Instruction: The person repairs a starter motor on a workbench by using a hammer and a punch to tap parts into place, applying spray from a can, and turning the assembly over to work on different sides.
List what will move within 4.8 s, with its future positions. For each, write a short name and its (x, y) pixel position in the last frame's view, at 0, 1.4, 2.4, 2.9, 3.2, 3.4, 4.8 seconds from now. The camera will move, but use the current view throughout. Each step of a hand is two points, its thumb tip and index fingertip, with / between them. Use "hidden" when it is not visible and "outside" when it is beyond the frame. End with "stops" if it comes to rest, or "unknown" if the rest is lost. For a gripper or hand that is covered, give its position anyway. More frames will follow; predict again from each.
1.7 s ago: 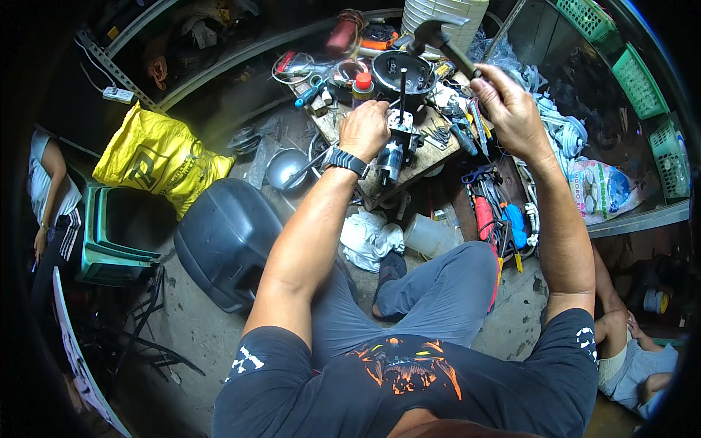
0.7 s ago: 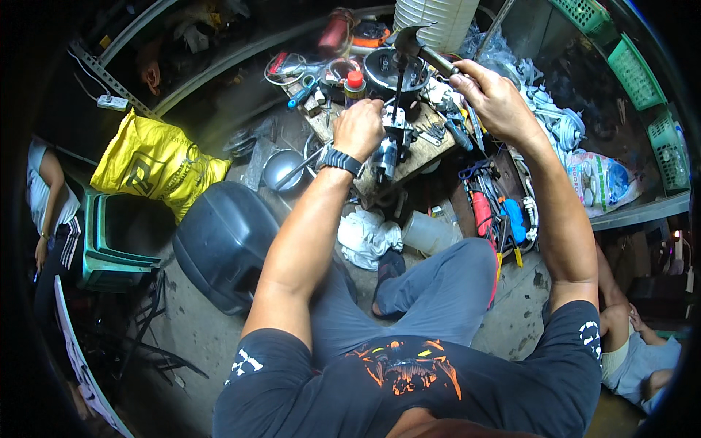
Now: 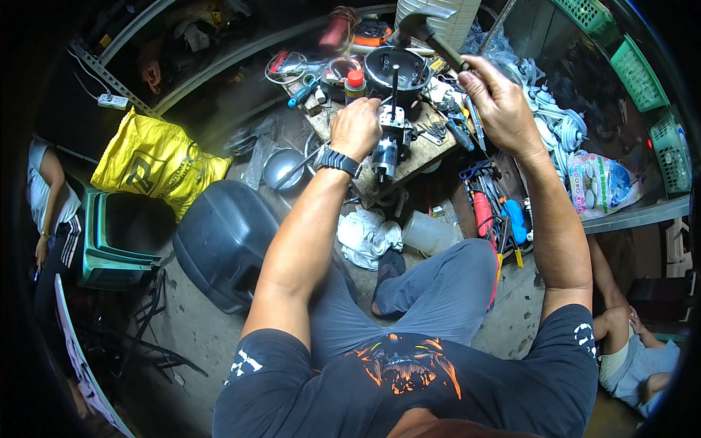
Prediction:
claw hammer: (440, 48) (454, 19) (469, 14) (463, 6) (429, 48) (438, 36) (417, 48)
right hand: (465, 76)/(463, 62) (472, 54)/(469, 42) (473, 47)/(473, 32) (475, 35)/(472, 19) (450, 72)/(450, 58) (461, 62)/(459, 51) (440, 67)/(440, 54)

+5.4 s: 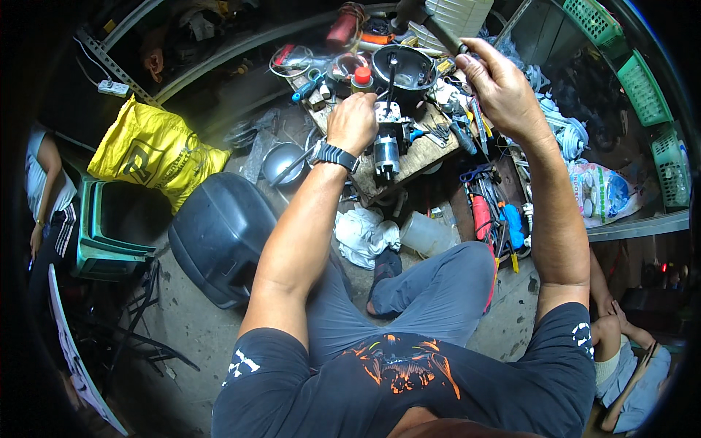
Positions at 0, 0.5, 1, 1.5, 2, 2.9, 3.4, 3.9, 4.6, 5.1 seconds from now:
claw hammer: (437, 31) (428, 58) (440, 37) (422, 51) (444, 36) (453, 30) (449, 54) (453, 30) (467, 22) (443, 30)
right hand: (462, 57)/(462, 44) (455, 67)/(457, 49) (463, 66)/(461, 53) (451, 69)/(451, 49) (465, 64)/(464, 48) (473, 62)/(471, 52) (466, 58)/(465, 41) (472, 60)/(468, 56) (469, 54)/(468, 65) (459, 59)/(459, 68)

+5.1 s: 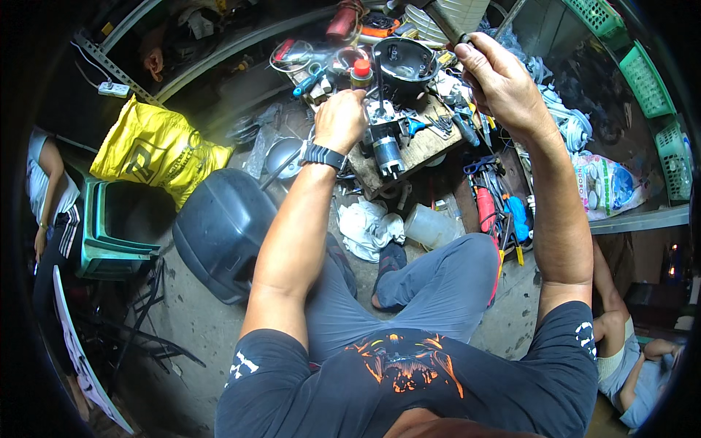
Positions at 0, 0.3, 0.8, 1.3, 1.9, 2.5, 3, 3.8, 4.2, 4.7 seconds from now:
claw hammer: (442, 20) (445, 22) (465, 50) (479, 74) (427, 135) (411, 139) (415, 150) (420, 162) (421, 150) (411, 139)
starter motor: (384, 138) (384, 138) (384, 138) (384, 138) (387, 139) (380, 138) (383, 144) (395, 133) (400, 125) (380, 135)
T-handle socket wrench: (297, 154) (298, 154) (301, 153) (294, 168) (288, 161) (296, 207) (300, 203) (311, 191) stops
right hand: (459, 49)/(460, 58) (460, 49)/(459, 55) (480, 34)/(478, 31) (462, 97)/(463, 101) (392, 154)/(414, 150) (373, 170)/(403, 156) (379, 176)/(404, 166) (394, 169)/(408, 150) (393, 165)/(403, 135) (384, 173)/(392, 140)

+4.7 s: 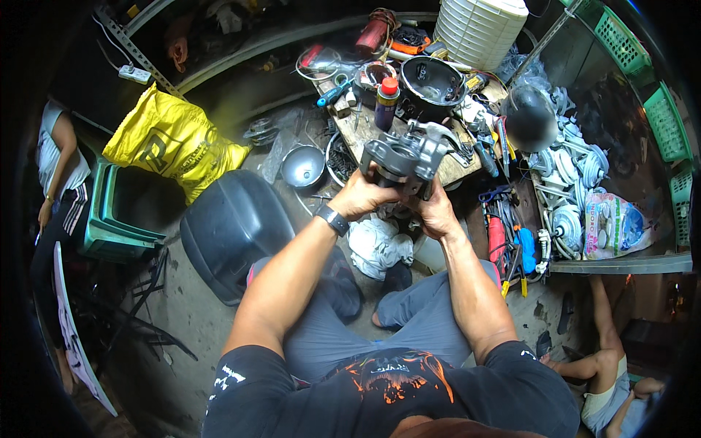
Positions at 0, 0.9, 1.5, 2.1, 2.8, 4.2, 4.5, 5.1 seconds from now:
claw hammer: (433, 164) (443, 178) (443, 179) (431, 177) (436, 161) (449, 154) (442, 157) (432, 172)
starter motor: (403, 160) (398, 182) (398, 182) (400, 182) hidden (404, 182) (406, 184) (408, 187)
left hand: (401, 196)/(400, 165) (380, 200)/(377, 172) (377, 203)/(374, 174) (383, 201)/(380, 180) unknown
right hand: (401, 197)/(414, 163) (451, 201)/(452, 192) (448, 201)/(451, 189) (446, 203)/(441, 176) (446, 193)/(441, 163) (455, 189)/(451, 159) (452, 193)/(447, 162) (450, 199)/(443, 172)

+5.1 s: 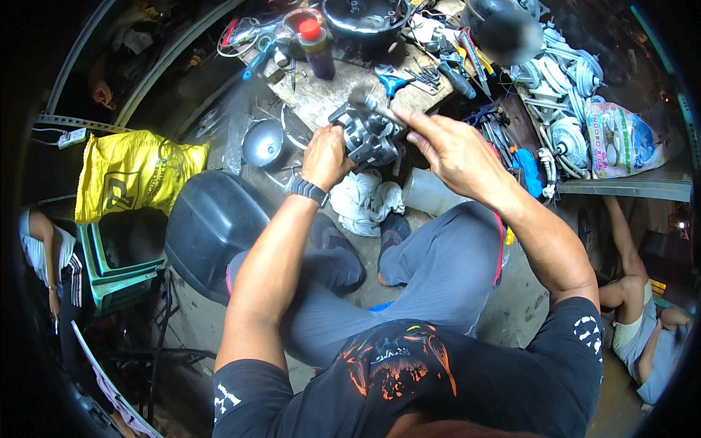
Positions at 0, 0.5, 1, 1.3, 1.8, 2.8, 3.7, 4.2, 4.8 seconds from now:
claw hammer: (383, 112) (398, 93) (393, 113) (396, 113) (402, 90) (408, 84) (478, 146) (462, 173) hidden
right hand: (416, 139)/(397, 108) (424, 134)/(407, 100) (422, 136)/(407, 107) (424, 137)/(408, 109) (424, 131)/(409, 97) (425, 126)/(412, 89) (482, 161)/(483, 143) (469, 171)/(470, 164) (318, 51)/(341, 26)

